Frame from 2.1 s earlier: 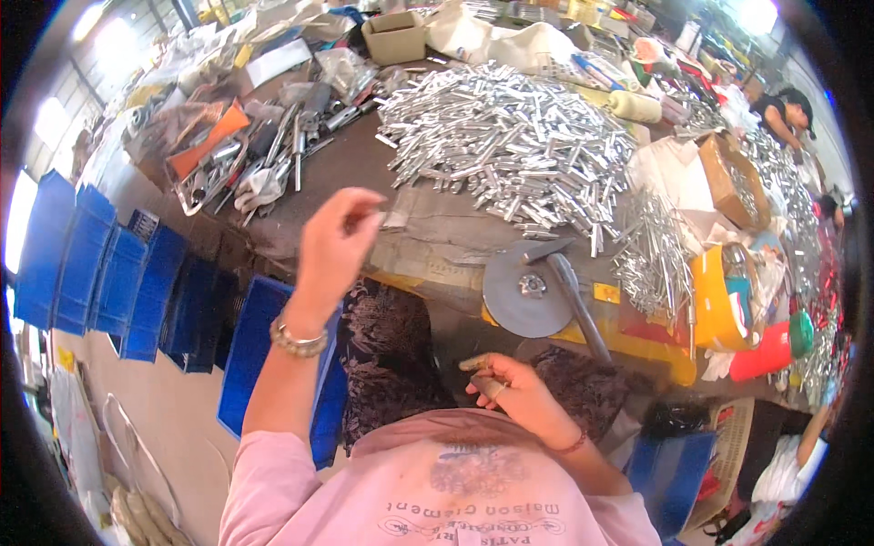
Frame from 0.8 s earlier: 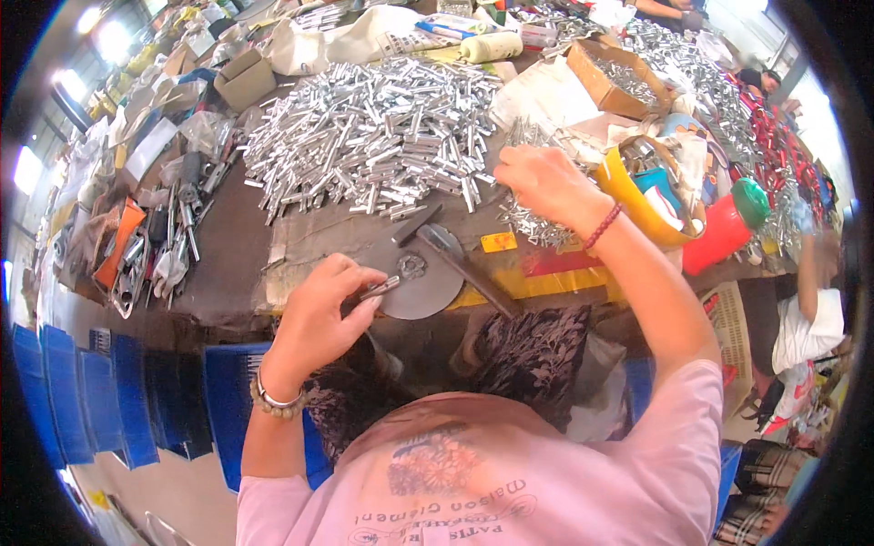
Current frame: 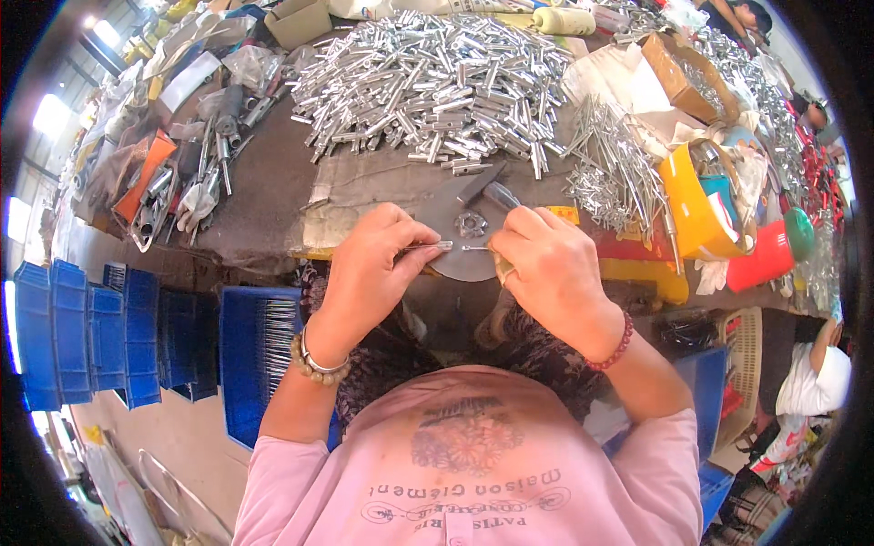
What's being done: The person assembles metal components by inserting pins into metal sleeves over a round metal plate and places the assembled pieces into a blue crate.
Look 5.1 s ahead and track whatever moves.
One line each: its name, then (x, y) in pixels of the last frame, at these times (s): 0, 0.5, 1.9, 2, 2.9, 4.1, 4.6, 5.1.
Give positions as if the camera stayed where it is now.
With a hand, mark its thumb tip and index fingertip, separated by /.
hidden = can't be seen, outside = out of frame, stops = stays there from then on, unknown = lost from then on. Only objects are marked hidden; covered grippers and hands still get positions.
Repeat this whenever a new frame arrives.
hammer: (504, 199) (504, 199) (504, 199) (504, 199) (504, 199) (494, 245) (507, 227) (529, 208)
thin metal pin: (479, 248) (470, 248) (485, 248) (471, 248) (456, 246) hidden (477, 238) (476, 267)
right hand: (505, 256)/(503, 254) (496, 252)/(495, 254) (513, 231)/(512, 216) (487, 249)/(487, 234) (467, 242)/(465, 242) (534, 285)/(513, 258) (539, 268)/(522, 240) (507, 285)/(514, 282)

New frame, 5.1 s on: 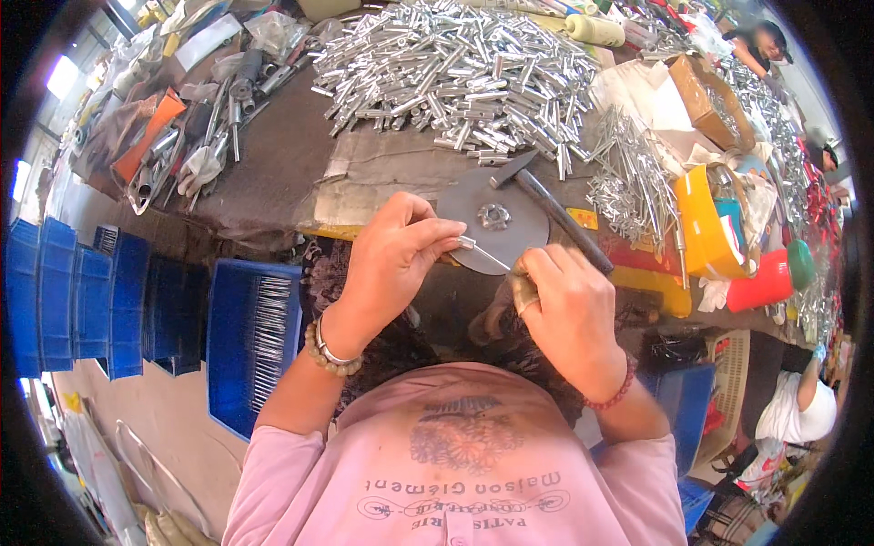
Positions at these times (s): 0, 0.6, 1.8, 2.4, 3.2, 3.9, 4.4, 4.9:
thin metal pin: (494, 259) (479, 298) hidden hidden hidden hidden hidden hidden
silver metal sleeve: hidden hidden hidden hidden (352, 155) (462, 214) (459, 230) (454, 235)
thin metal pin: hidden hidden hidden hidden hidden hidden (538, 220) (493, 240)
left hand: (454, 246)/(456, 229) (460, 272)/(442, 227) (266, 344)/(250, 343) (257, 195)/(249, 177) (342, 161)/(346, 145) (451, 221)/(479, 200) (447, 236)/(450, 222) (448, 242)/(449, 229)
right hand: (523, 282)/(531, 279) (478, 327)/(480, 307) (459, 320)/(445, 286) (433, 340)/(424, 307) (476, 338)/(468, 316) (621, 183)/(613, 171) (576, 242)/(571, 232) (529, 253)/(524, 247)

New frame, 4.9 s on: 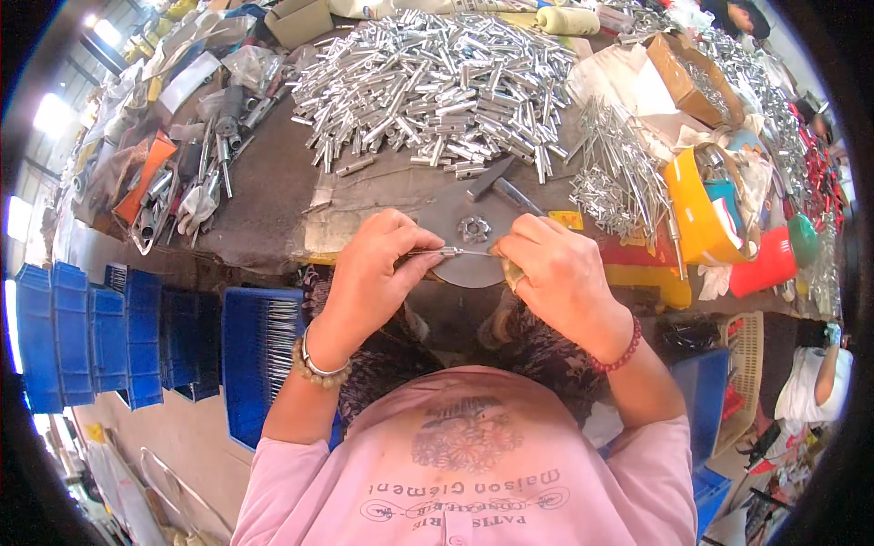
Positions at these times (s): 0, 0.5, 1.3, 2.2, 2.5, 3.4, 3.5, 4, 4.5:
hammer: (519, 199) (519, 199) (519, 199) (519, 199) (521, 203) (499, 248) (495, 247) (502, 216) (545, 209)
thin metal pin: (477, 253) (472, 253) (490, 252) (489, 251) (489, 250) (467, 246) (465, 245) (454, 243) (460, 247)
left hand: (434, 258)/(433, 246) (433, 263)/(436, 248) (434, 260)/(434, 248) (436, 259)/(438, 244) (437, 259)/(438, 246) (440, 260)/(438, 247) (435, 258)/(432, 248) (405, 263)/(428, 240) (407, 255)/(433, 234)
right hand: (514, 262)/(508, 257) (507, 258)/(502, 258) (580, 182)/(579, 174) (475, 253)/(476, 245) (539, 232)/(534, 202) (528, 287)/(506, 263) (535, 282)/(511, 255) (518, 246)/(507, 214) (483, 271)/(497, 254)

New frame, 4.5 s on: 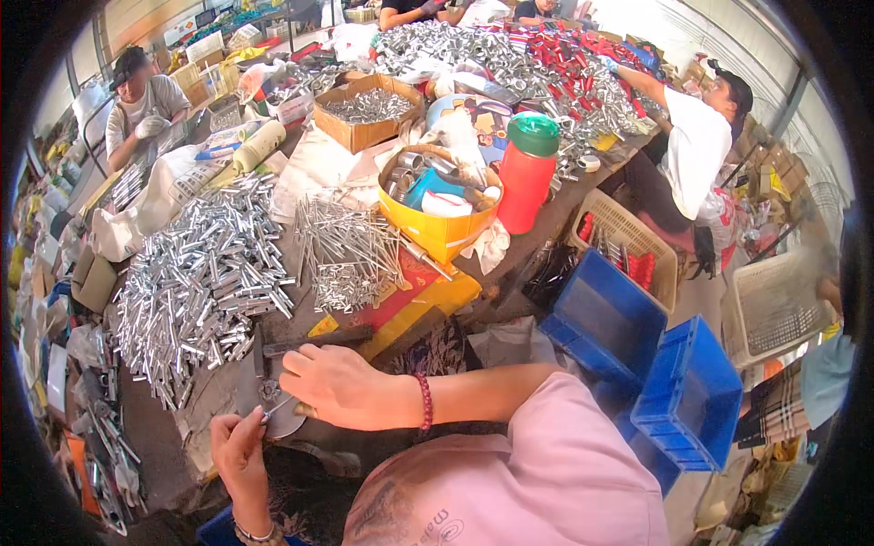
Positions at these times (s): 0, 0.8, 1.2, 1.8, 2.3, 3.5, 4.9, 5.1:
hammer: (303, 344) (303, 344) (303, 344) (303, 344) (303, 344) (289, 389) (290, 352) (290, 352)
silver metal sleeve: (262, 416) (272, 418) (278, 411) (274, 412) (271, 412) (277, 418) (289, 415) (281, 429)
thin metal pin: (279, 405) (289, 407) (295, 399) (289, 400) (283, 401) (287, 408) (322, 440) (318, 454)
left hand: (259, 434)/(257, 410) (273, 429)/(267, 409) (275, 426)/(269, 404) (280, 411)/(276, 396) (267, 433)/(265, 412) (277, 430)/(266, 420) (286, 440)/(260, 417) (295, 446)/(262, 425)
right hand: (303, 410)/(299, 393) (316, 397)/(302, 391) (317, 388)/(305, 388) (314, 368)/(305, 367) (304, 387)/(295, 384) (330, 393)/(288, 393) (342, 457)/(334, 455) (344, 471)/(330, 468)

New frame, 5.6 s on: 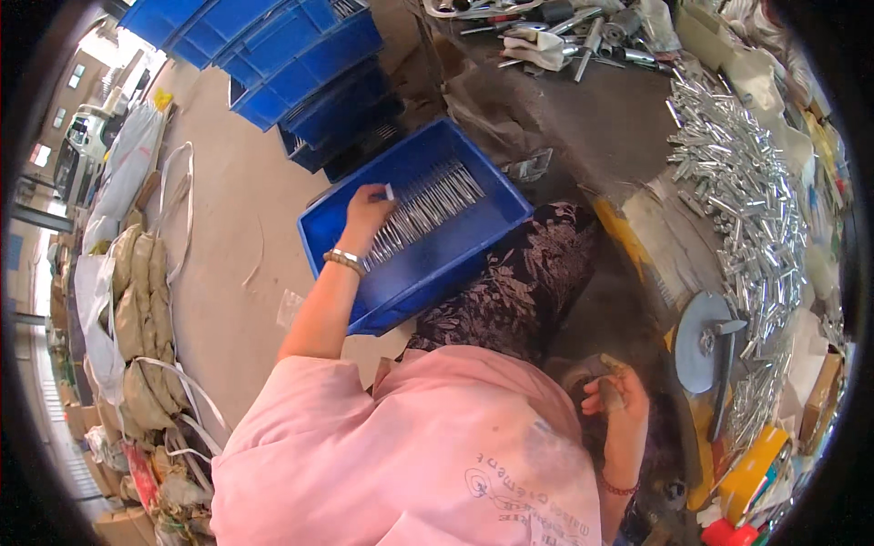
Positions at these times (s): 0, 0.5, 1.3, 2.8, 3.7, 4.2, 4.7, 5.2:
left hand: (395, 205)/(384, 188) (383, 219)/(372, 209) (659, 180)/(671, 171) (669, 324)/(679, 317) (666, 327)/(678, 320) stops
right hand: (606, 380)/(601, 363) (592, 373)/(587, 358) (584, 382)/(587, 356) (685, 390)/(691, 386) (693, 367)/(692, 369) (734, 404)/(740, 395) (737, 395)/(748, 385) (706, 344)/(731, 316)

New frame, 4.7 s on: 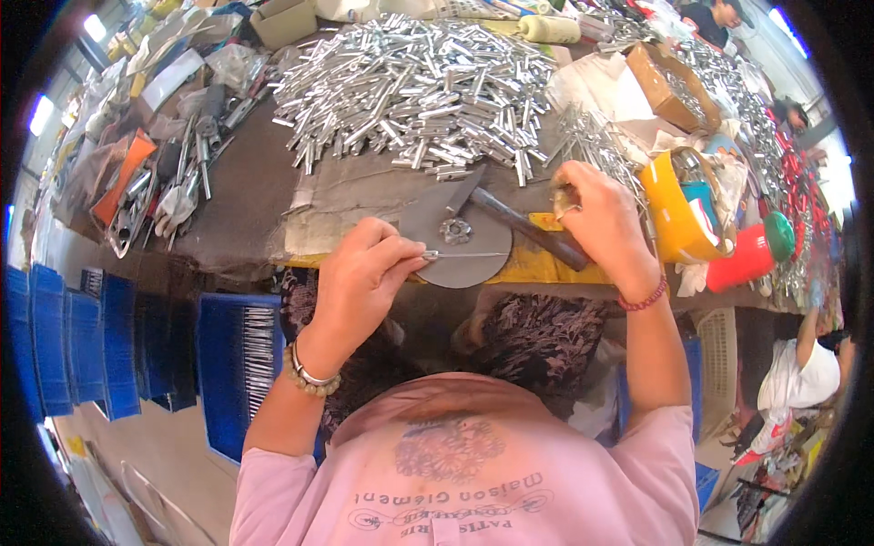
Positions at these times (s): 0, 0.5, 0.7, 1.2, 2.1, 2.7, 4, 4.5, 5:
hammer: (518, 221) (518, 221) (518, 221) (518, 221) (477, 255) (512, 217) stops
thin metal pin: (470, 255) (449, 253) hidden hidden hidden (458, 278) hidden hidden hidden
left hand: (417, 262)/(413, 251) (420, 261)/(418, 249) (419, 263)/(417, 251) (413, 260)/(411, 248) (417, 261)/(414, 248) (417, 269)/(420, 251) (251, 392)/(238, 391) (256, 382)/(245, 384) (221, 250)/(214, 240)
right hand: (563, 202)/(562, 184) (450, 236)/(429, 198) (454, 242)/(427, 207) (427, 259)/(409, 239) (500, 280)/(479, 256) (490, 301)/(497, 291) (433, 331)/(427, 318) (442, 333)/(431, 321) (429, 348)/(413, 334)

